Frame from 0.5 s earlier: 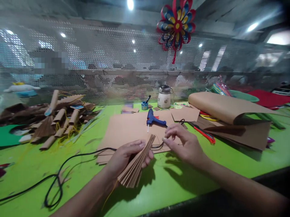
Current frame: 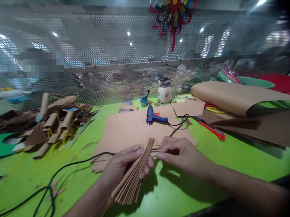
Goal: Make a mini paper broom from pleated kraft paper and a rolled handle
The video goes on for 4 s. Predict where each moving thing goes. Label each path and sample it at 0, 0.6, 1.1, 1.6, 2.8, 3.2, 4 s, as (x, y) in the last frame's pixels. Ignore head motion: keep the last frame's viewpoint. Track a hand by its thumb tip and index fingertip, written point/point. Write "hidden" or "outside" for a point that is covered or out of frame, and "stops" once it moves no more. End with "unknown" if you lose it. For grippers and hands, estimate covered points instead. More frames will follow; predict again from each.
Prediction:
pleated kraft paper bundle with yellow string: (135, 173) (137, 177) (138, 180) (140, 184) (139, 181) (141, 182) (170, 198)
left hand: (145, 151)/(151, 156) (150, 154)/(155, 160) (151, 156)/(155, 163) (154, 165)/(160, 167) (154, 165)/(157, 168) (157, 166)/(158, 170) (174, 199)/(167, 206)
right hand: (156, 156)/(159, 163) (162, 141)/(163, 151) (161, 143)/(160, 150) (170, 133)/(158, 149) (180, 161)/(172, 159) (179, 133)/(180, 138) (194, 131)/(198, 133)

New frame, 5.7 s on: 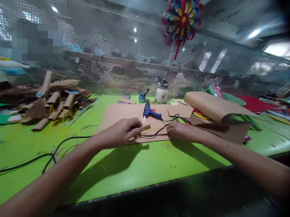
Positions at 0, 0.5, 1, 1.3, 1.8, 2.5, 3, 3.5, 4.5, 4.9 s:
pleated kraft paper bundle with yellow string: (142, 128) (141, 131) (139, 126) (131, 118) (126, 111) (138, 120) (147, 148) (146, 156) (131, 167) (132, 167)
small kraft paper sheet: (159, 133) (159, 133) (160, 134) (160, 134) (156, 126) (154, 171) (151, 163) (154, 163) stops
left hand: (146, 130)/(142, 135) (144, 133)/(141, 137) (141, 128)/(139, 131) (135, 119)/(133, 122) (130, 113)/(130, 116) (140, 125)/(139, 126) (149, 151)/(146, 153) (142, 161)/(141, 161) (126, 171)/(127, 171) (128, 170)/(128, 170)

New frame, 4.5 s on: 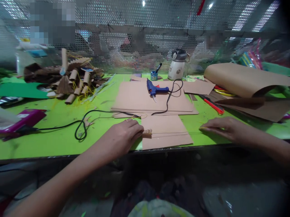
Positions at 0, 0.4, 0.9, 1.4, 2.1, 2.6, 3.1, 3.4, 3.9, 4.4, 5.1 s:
pleated kraft paper bundle with yellow string: (145, 133) (146, 133) (146, 133) (147, 133) (147, 132) (147, 137) (145, 139) stops
small kraft paper sheet: (166, 132) (166, 132) (166, 132) (166, 132) (160, 127) (160, 127) (159, 127) (159, 127) (157, 125) (150, 127) (152, 127)
left hand: (141, 134)/(142, 136) (143, 134)/(143, 135) (141, 136)/(143, 137) (144, 134)/(143, 136) (143, 134)/(143, 136) (141, 138)/(142, 142) (140, 141)/(142, 144) (137, 141)/(141, 145) (138, 142)/(140, 145) (141, 140)/(140, 144) (142, 139)/(139, 144)
right hand: (206, 131)/(200, 132) (194, 115)/(186, 111) (138, 110)/(137, 112) (160, 113)/(153, 111) (162, 148)/(159, 147) (158, 148)/(158, 148) (157, 147)/(157, 149) (157, 147)/(158, 148) (154, 142)/(153, 142) (154, 136)/(153, 140) (155, 137)/(155, 141)

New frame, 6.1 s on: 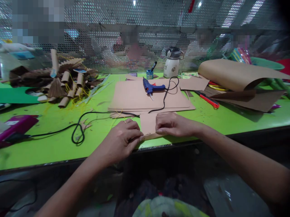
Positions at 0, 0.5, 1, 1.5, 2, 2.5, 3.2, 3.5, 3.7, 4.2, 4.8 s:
pleated kraft paper bundle with yellow string: (143, 136) (144, 136) (135, 136) (125, 136) (114, 135) (114, 136) (114, 137) (114, 137) (114, 136) hidden hidden
left hand: (144, 137)/(143, 142) (142, 137)/(144, 141) (144, 137)/(143, 142) (142, 139)/(142, 140) (142, 145)/(146, 142) (142, 145)/(145, 142) (142, 144)/(145, 142) (141, 143)/(146, 142) (141, 142)/(146, 142) (141, 137)/(143, 141) (142, 135)/(145, 139)
right hand: (158, 132)/(160, 135) (154, 131)/(158, 134) (156, 138)/(147, 141) (157, 137)/(146, 140) (156, 134)/(151, 138) (158, 135)/(155, 136) (157, 136)/(155, 136) (159, 137)/(151, 133) (156, 134)/(148, 132) (155, 133)/(153, 130) (157, 137)/(152, 137)

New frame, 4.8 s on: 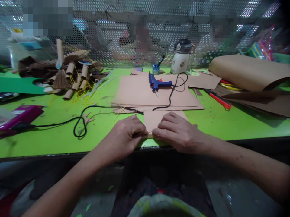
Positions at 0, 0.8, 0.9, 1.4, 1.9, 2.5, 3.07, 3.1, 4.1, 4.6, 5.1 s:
small kraft paper sheet: (154, 122) (151, 122) (151, 122) (151, 121) (151, 120) (155, 120) (155, 120) (155, 120) (163, 120) (164, 120) (156, 119)
left hand: (145, 133)/(148, 138) (147, 130)/(146, 133) (147, 130)/(146, 132) (145, 129)/(147, 131) (149, 130)/(146, 132) (148, 128)/(148, 130) (147, 127)/(150, 125) (147, 127)/(150, 126) (149, 128)/(149, 126) (151, 127)/(148, 126) (152, 128)/(149, 128)
right hand: (161, 137)/(155, 136) (155, 135)/(158, 135) (155, 134)/(158, 135) (156, 132)/(158, 134) (154, 130)/(156, 130) (161, 127)/(160, 128) (161, 126)/(164, 129) (161, 126)/(164, 129) (178, 128)/(173, 126) (177, 126)/(175, 125) (159, 128)/(161, 129)

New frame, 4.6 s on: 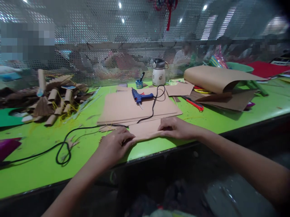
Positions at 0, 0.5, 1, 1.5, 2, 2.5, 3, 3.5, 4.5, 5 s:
small kraft paper sheet: (148, 131) (141, 132) (143, 131) (138, 131) (142, 130) (149, 130) (150, 130) (150, 130) (142, 131) (143, 131)
right hand: (160, 135)/(159, 134) (144, 140)/(147, 140) (146, 139)/(150, 139) (138, 142)/(144, 140) (145, 138)/(145, 138) (169, 130)/(168, 131) (178, 126)/(180, 125) (179, 129)/(181, 131) (150, 137)/(150, 139) (149, 134)/(147, 135)

